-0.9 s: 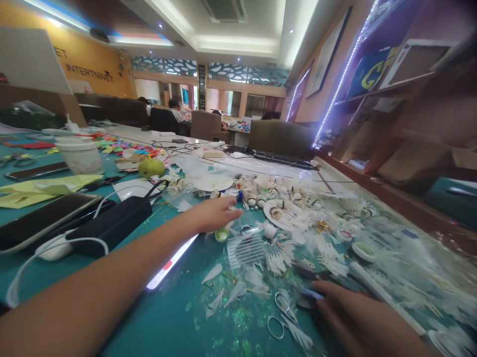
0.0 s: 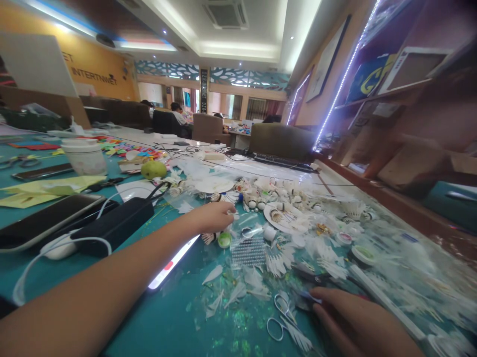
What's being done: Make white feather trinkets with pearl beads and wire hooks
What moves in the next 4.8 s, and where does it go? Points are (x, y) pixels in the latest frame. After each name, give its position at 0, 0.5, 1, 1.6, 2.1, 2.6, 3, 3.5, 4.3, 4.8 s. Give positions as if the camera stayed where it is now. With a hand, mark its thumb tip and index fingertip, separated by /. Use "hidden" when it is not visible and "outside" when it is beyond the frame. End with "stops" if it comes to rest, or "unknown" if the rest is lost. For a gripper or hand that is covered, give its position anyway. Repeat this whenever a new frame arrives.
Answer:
white feather wing piece: hidden hidden hidden hidden (270, 240) (310, 301) (327, 297) (326, 297) (328, 318) (328, 320)
left hand: (237, 220)/(236, 214) (244, 220)/(242, 216) (246, 224)/(246, 220) (245, 217)/(245, 214) (278, 227)/(282, 228) (318, 285)/(320, 287) (325, 319)/(344, 317) (322, 307)/(328, 313) (324, 326)/(334, 340) (326, 328)/(324, 331)
right hand: (321, 306)/(306, 299) (319, 305)/(305, 298) (320, 305)/(306, 299) (320, 307)/(305, 298) (340, 306)/(335, 275) (327, 309)/(323, 316) (327, 302)/(327, 326) (335, 297)/(337, 322) (329, 307)/(331, 324) (327, 306)/(325, 319)

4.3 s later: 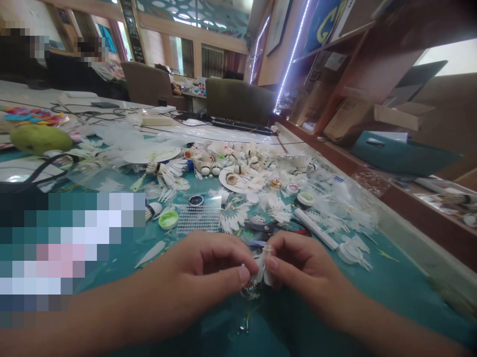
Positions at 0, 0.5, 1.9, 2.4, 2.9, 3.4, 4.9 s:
left hand: (255, 276)/(264, 284) (257, 276)/(257, 278) (181, 177)/(183, 169) (217, 241)/(220, 238) (219, 247)/(227, 239) (219, 225)/(232, 218) (231, 261)/(254, 247)

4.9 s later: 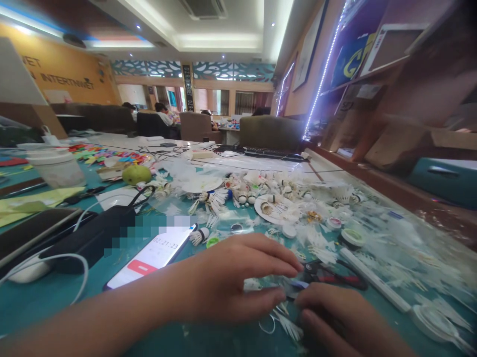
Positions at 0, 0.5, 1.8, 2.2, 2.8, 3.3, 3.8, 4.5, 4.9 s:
white feather wing piece: hidden hidden (313, 281) (320, 281) (326, 279) (322, 278) (322, 279) (331, 299) (332, 302)
white feather fan piece: hidden (281, 277) (291, 304) (296, 316) (292, 310) (290, 303) (289, 297) (292, 293) (293, 297)
left hand: (285, 295)/(305, 286) (254, 288)/(264, 306) (292, 330)/(307, 283) (292, 338)/(325, 311) (288, 315)/(309, 298) (290, 307)/(305, 288) (293, 311)/(318, 306) (284, 311)/(306, 284) (281, 316)/(310, 283)
right hand: (302, 312)/(293, 321) (302, 316)/(294, 326) (314, 287)/(299, 273) (306, 285)/(303, 274) (314, 279)/(311, 275) (316, 278)/(308, 264) (317, 273)/(311, 267) (303, 301)/(297, 279) (304, 305)/(299, 287)

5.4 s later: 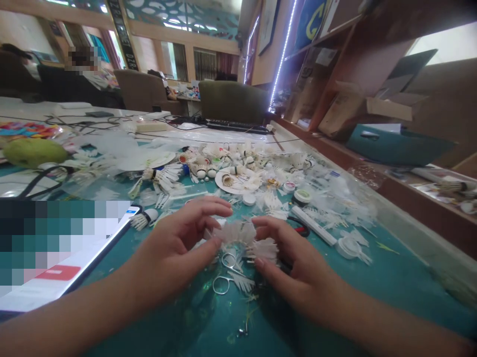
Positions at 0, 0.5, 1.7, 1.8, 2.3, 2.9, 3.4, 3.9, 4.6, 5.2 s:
white feather fan piece: (237, 234) (192, 193) hidden hidden hidden hidden hidden hidden hidden hidden
small white feather piece: hidden hidden (276, 205) (273, 209) (255, 228) (258, 224) (261, 221) (256, 247) (253, 252) (247, 230)
left hand: (224, 238)/(233, 221) (187, 188)/(179, 177) (196, 194)/(197, 189) (214, 218)/(220, 208) (237, 273)/(260, 236) (208, 201)/(199, 169) (219, 220)/(224, 205) (238, 270)/(258, 253) (235, 265)/(256, 261) (214, 210)/(208, 186)
right hand: (256, 262)/(248, 226) (257, 259)/(245, 250) (291, 204)/(288, 197) (289, 212)/(285, 208) (278, 238)/(266, 233) (267, 228)/(265, 220) (277, 220)/(267, 224) (259, 240)/(257, 233) (258, 249)/(252, 226) (260, 251)/(247, 247)

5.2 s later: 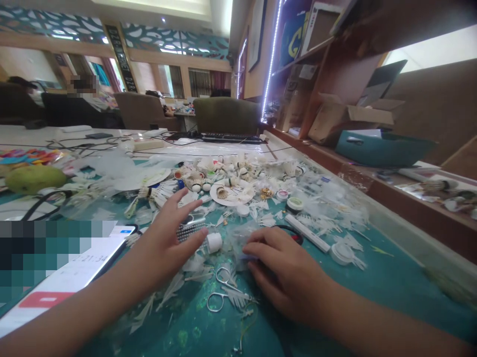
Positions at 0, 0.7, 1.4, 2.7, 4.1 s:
black scissors: (268, 258) (268, 258) (268, 258) (268, 258) (271, 246)
small white feather piece: (240, 243) (243, 236) (247, 229) (238, 251) (203, 234)
left hand: (207, 225)/(202, 201) (211, 240)/(226, 236) (229, 275)/(243, 245) (226, 274)/(238, 278) (200, 232)/(211, 228)
right hand: (252, 264)/(240, 260) (268, 216)/(269, 230) (271, 247)/(251, 243) (261, 251)/(250, 242) (265, 252)/(255, 229)

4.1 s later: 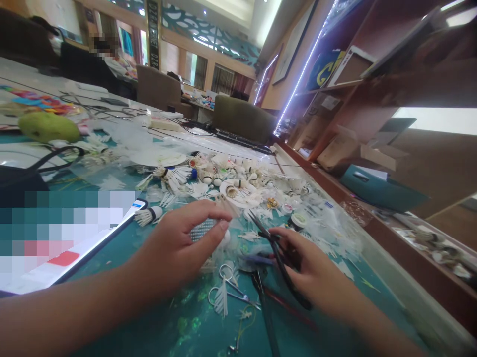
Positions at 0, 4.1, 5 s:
black scissors: (279, 254) (261, 273) (253, 244)
small white feather piece: (227, 226) hidden (245, 260)
left hand: (226, 223)/(234, 223) (231, 252)/(236, 264) (239, 276)/(247, 287)
right hand: (273, 258)/(265, 234) (264, 278)/(260, 327) (258, 264)/(250, 240)

